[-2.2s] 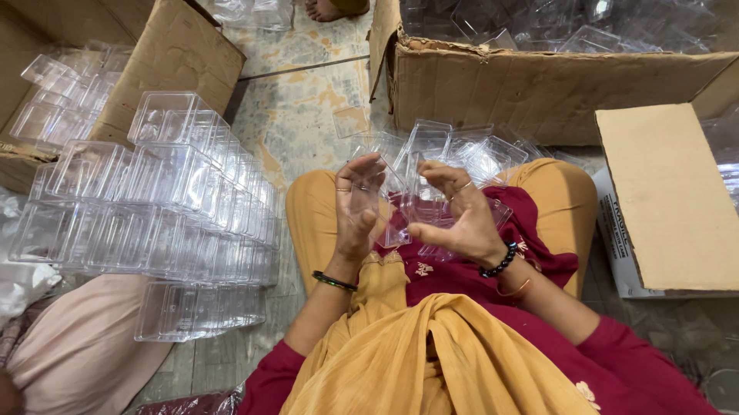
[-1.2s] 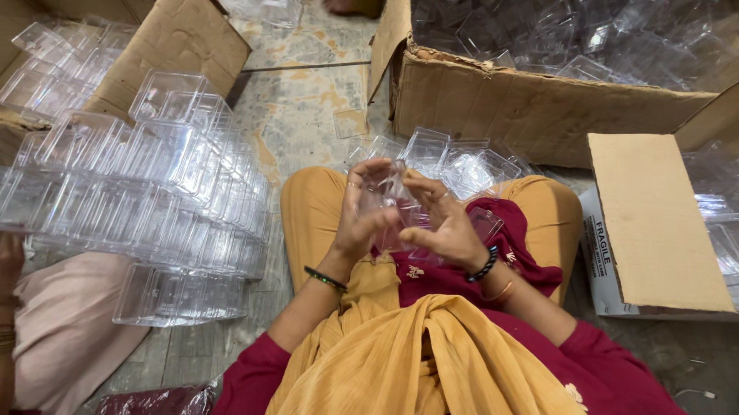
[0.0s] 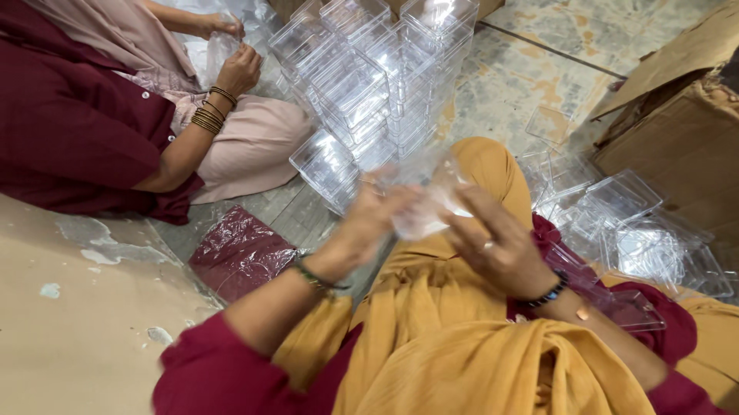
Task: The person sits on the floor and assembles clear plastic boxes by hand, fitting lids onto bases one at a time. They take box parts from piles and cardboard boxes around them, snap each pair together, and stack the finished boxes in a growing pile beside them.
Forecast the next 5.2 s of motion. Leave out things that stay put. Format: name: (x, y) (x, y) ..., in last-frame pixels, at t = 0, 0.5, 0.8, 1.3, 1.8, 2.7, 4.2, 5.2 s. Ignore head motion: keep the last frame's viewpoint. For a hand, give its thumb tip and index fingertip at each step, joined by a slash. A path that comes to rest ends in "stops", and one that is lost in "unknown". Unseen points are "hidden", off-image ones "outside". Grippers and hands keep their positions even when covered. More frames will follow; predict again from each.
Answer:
left hand: (406, 190)/(395, 166) (285, 145)/(286, 140) (348, 146)/(329, 116) (466, 249)/(469, 219) (519, 209)/(517, 187) (567, 191)/(564, 172) (603, 216)/(608, 199) (599, 197)/(600, 208)
right hand: (451, 232)/(453, 209) (584, 253)/(612, 226) (658, 299)/(677, 297) (556, 273)/(559, 261) (703, 365)/(723, 353) (611, 352)/(676, 347) outside (638, 261)/(633, 241)

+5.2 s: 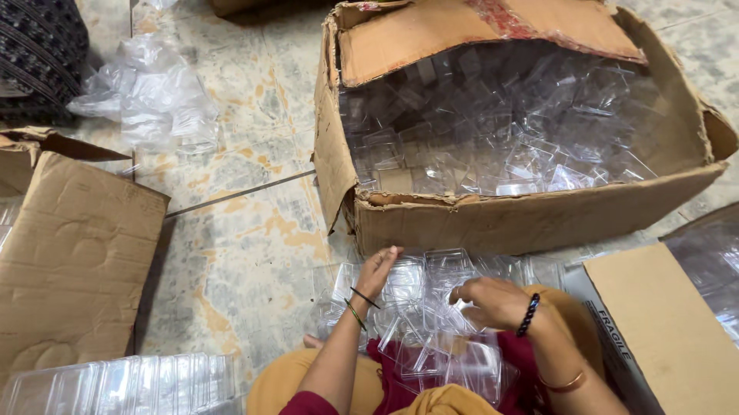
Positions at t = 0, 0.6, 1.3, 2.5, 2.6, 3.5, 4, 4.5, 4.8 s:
handful of clear plastic box parts: hidden hidden hidden hidden hidden (404, 168) (402, 171) (494, 216) (461, 322)
left hand: (394, 252)/(401, 252) (408, 267)/(408, 264) (404, 261)/(406, 262) (408, 267)/(413, 265) (409, 269)/(414, 266) (412, 270)/(415, 268) (414, 270)/(416, 268) (394, 252)/(409, 254) (391, 247)/(410, 249)
right hand: (462, 296)/(445, 284) (330, 153)/(348, 137) (362, 135)/(367, 116) (389, 174)/(374, 166) (395, 167)/(386, 166) (402, 170)/(398, 172) (408, 180)/(396, 173) (512, 200)/(490, 193) (474, 342)/(466, 332)

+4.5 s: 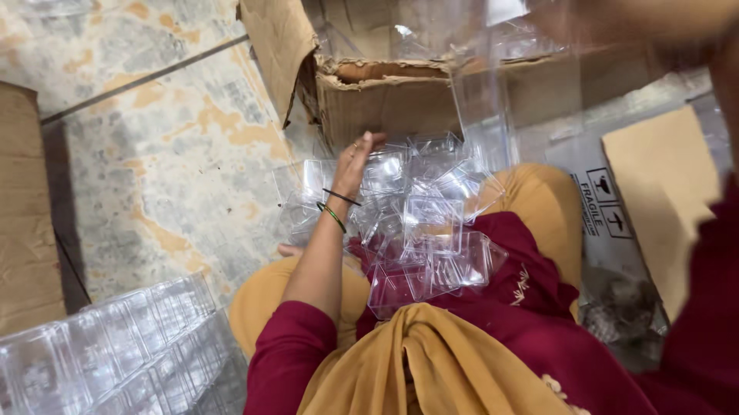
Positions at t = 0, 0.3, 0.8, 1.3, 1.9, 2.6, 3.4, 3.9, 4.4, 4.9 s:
handful of clear plastic box parts: (502, 81) (446, 208) hidden hidden hidden hidden hidden hidden hidden hidden
handful of clear plastic box parts: hidden hidden (321, 59) (335, 84) (345, 73) (429, 213) hidden hidden hidden hidden
handful of clear plastic box parts: hidden hidden hidden hidden hidden hidden (374, 71) (517, 99) (516, 162) (423, 275)
left hand: (366, 137)/(382, 138) (362, 132)/(382, 132) (369, 153)/(384, 151) (384, 163)/(389, 156) (391, 160)/(393, 152) (357, 143)/(385, 145) (375, 154)/(393, 152) (343, 123)/(371, 126) (366, 153)/(342, 119) (362, 384)/(356, 294)
right hand: (528, 56)/(500, 46) (459, 226)/(451, 218) (325, 67)/(316, 28) (332, 90)/(318, 74) (340, 81)/(334, 65) (479, 218)/(427, 199) (394, 79)/(365, 63) (542, 65)/(550, 50) (515, 197)/(522, 173) (427, 301)/(423, 283)

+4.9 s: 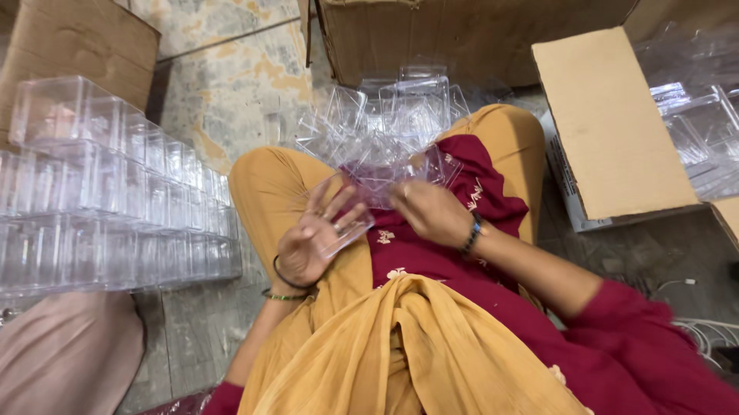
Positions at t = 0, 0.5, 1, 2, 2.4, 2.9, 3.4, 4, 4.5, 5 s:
clear plastic box base: hidden (401, 178) (366, 153) (354, 179) (349, 178) (357, 186) (224, 325) (192, 312) (178, 312) (178, 312)
clear plastic lid: (339, 231) (312, 185) (319, 159) (334, 177) (329, 171) (344, 186) (218, 323) (192, 307) (178, 307) (178, 307)
clear plastic lid: hidden hidden hidden hidden hidden hidden hidden hidden (334, 212) (315, 218)
left hand: (312, 231)/(329, 179) (267, 177)/(298, 140) (307, 178)/(313, 125) (371, 224)/(333, 149) (325, 163)/(326, 129) (360, 176)/(356, 159) (211, 316)/(221, 316) (190, 305)/(180, 334) (336, 205)/(327, 192) (277, 204)/(300, 178)
right hand: (392, 206)/(394, 196) (423, 200)/(411, 164) (370, 195)/(375, 131) (381, 223)/(378, 155) (374, 222)/(359, 149) (374, 215)/(365, 167) (399, 187)/(394, 142) (429, 157)/(434, 135) (381, 170)/(389, 171) (339, 130)/(338, 114)

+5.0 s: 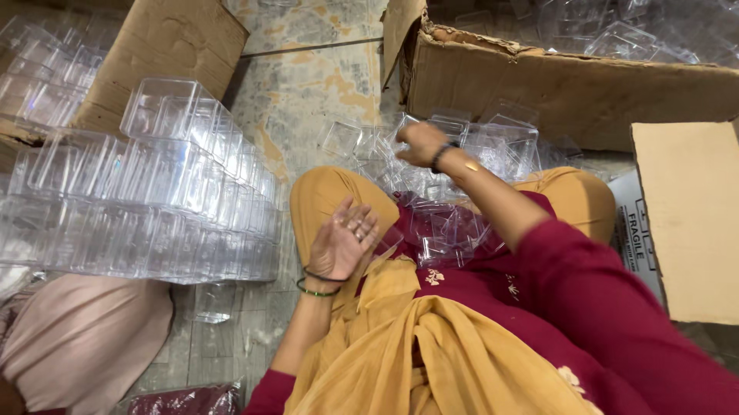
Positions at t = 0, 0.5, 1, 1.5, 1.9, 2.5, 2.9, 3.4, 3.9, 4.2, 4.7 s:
clear plastic box base: hidden (409, 127) (480, 198) (435, 233) (436, 241) (431, 244) (437, 247) (417, 239) (389, 226) (340, 287) (264, 298)
clear plastic lid: (360, 240) (358, 251) (374, 241) (407, 217) (394, 225) (411, 236) (409, 245) (398, 232) (376, 223) (331, 290) (260, 295)
left hand: (329, 221)/(352, 197) (315, 235)/(353, 210) (326, 219)/(360, 203) (370, 210)/(390, 178) (382, 236)/(386, 176) (423, 252)/(404, 187) (387, 232)/(397, 183) (408, 236)/(391, 177) (392, 208)/(369, 178) (325, 287)/(339, 274) (241, 279)/(259, 295)
right hand: (395, 156)/(397, 140) (402, 149)/(415, 119) (486, 200)/(484, 181) (418, 250)/(428, 195) (422, 264)/(430, 197) (423, 266)/(429, 200) (430, 282)/(422, 220) (424, 253)/(417, 195) (415, 243)/(422, 200) (415, 264)/(407, 220) (428, 235)/(424, 203)

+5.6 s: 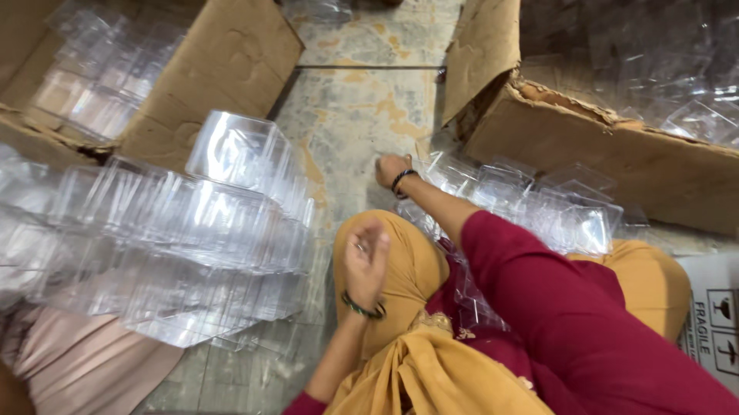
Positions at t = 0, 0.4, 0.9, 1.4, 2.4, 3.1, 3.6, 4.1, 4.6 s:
clear plastic box base: hidden hidden (433, 149) (466, 236) (495, 345) (381, 344) (222, 340) (218, 327) (218, 327)
clear plastic lid: (381, 171) (412, 173) (393, 196) (427, 226) (466, 325) (369, 341) (211, 338) (218, 323) (218, 323)
clear plastic lid: hidden hidden hidden hidden hidden hidden hidden (478, 202) (450, 213)
left hand: (383, 237)/(372, 223) (382, 196)/(369, 178) (364, 185)/(380, 172) (391, 226)/(408, 180) (475, 316)/(455, 233) (350, 320)/(357, 308) (206, 315)/(223, 317) (280, 348)/(259, 371) (403, 265)/(392, 234)
right hand: (372, 167)/(375, 167) (411, 154)/(413, 160) (406, 154)/(423, 125) (441, 254)/(453, 203) (484, 329)/(483, 266) (473, 310)/(467, 276) (502, 272)/(503, 251) (483, 203)/(484, 192) (476, 210)/(467, 201)

